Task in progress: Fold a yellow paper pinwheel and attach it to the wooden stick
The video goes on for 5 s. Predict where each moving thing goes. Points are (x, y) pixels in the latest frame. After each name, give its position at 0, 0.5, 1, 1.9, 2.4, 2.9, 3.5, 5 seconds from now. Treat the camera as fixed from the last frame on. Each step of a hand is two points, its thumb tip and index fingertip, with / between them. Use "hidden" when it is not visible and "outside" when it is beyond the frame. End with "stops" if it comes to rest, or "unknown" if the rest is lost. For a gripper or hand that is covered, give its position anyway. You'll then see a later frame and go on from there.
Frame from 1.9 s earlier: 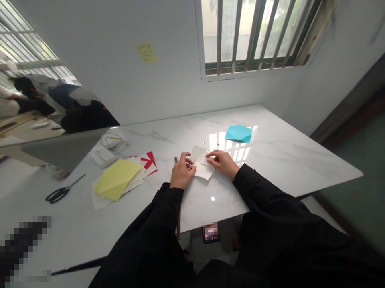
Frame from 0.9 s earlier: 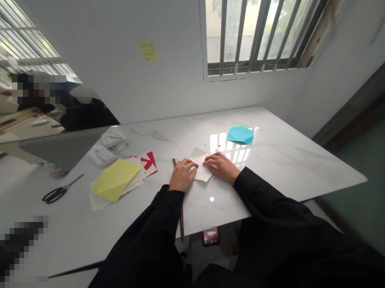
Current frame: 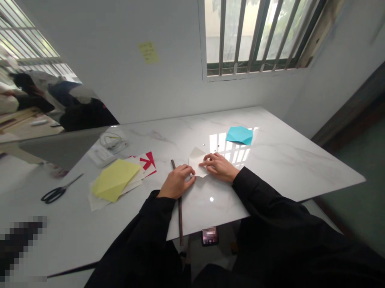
left hand: (194, 177)/(196, 176) (194, 175)/(194, 174) (193, 173)/(192, 176) (205, 174)/(202, 164) (202, 171)/(200, 164) (203, 171)/(202, 167) (200, 167)/(201, 171) (196, 169)/(200, 165)
right hand: (206, 167)/(199, 166) (205, 173)/(199, 166) (205, 173)/(199, 166) (205, 172)/(200, 166) (205, 172)/(200, 165) (206, 172)/(205, 164) (211, 172)/(210, 168) (210, 168)/(211, 169)

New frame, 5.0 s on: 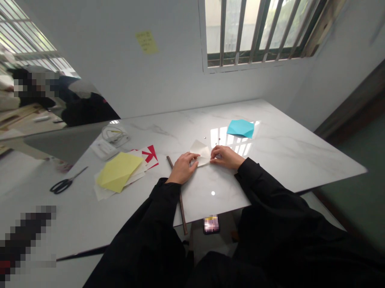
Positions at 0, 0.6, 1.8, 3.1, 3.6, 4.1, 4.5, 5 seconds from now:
right hand: (211, 161)/(212, 162) (209, 160)/(203, 154) (209, 156)/(208, 156) unknown

